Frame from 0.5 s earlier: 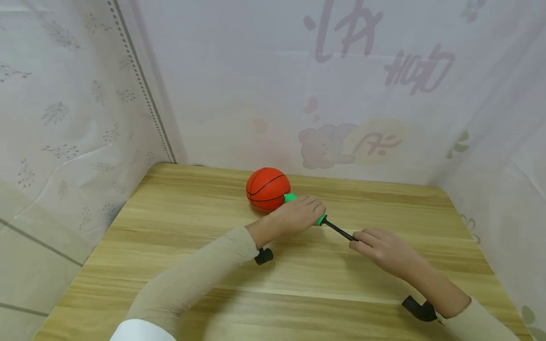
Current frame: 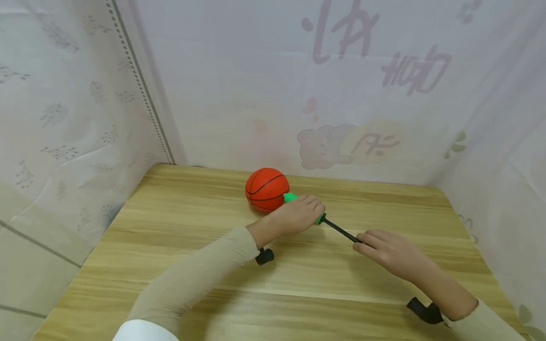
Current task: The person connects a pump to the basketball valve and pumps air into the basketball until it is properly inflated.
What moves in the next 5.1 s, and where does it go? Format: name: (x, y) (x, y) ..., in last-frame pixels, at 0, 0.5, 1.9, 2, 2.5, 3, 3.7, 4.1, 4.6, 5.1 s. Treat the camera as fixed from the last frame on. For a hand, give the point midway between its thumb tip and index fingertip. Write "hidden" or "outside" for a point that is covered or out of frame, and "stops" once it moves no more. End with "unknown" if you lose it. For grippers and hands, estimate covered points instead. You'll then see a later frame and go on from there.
green hand pump with black plunger: (309, 210) (309, 209) (309, 207) (308, 208) (309, 209) (309, 209) (311, 209) (309, 208) (309, 205) (317, 203)
left hand: (312, 216) (314, 217) (312, 216) (312, 215) (311, 214) (314, 214) (311, 214) (314, 215) (316, 213) (281, 196)
right hand: (353, 248) (328, 228) (328, 229) (332, 233) (361, 253) (330, 229) (363, 253) (336, 234) (328, 222) (339, 219)

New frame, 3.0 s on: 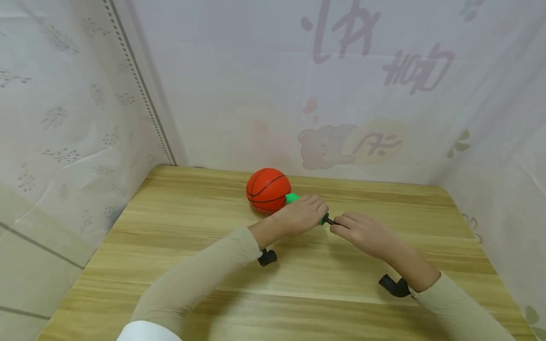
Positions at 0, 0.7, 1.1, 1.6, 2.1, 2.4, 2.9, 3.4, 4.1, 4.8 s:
small orange basketball: (269, 190) (269, 190) (269, 190) (269, 190) (274, 188) (274, 190) (277, 191) (278, 193) stops
green hand pump with black plunger: (311, 210) (312, 210) (310, 210) (310, 206) (319, 204) (319, 201) (323, 203) (322, 207) (328, 209) (330, 211)
left hand: (315, 215) (313, 215) (315, 216) (317, 214) (282, 197) (282, 194) (286, 197) (289, 200) stops
right hand: (331, 231) (365, 255) (337, 236) (329, 223) (340, 220) (335, 218) (303, 197) (293, 204) (300, 210) (302, 211)

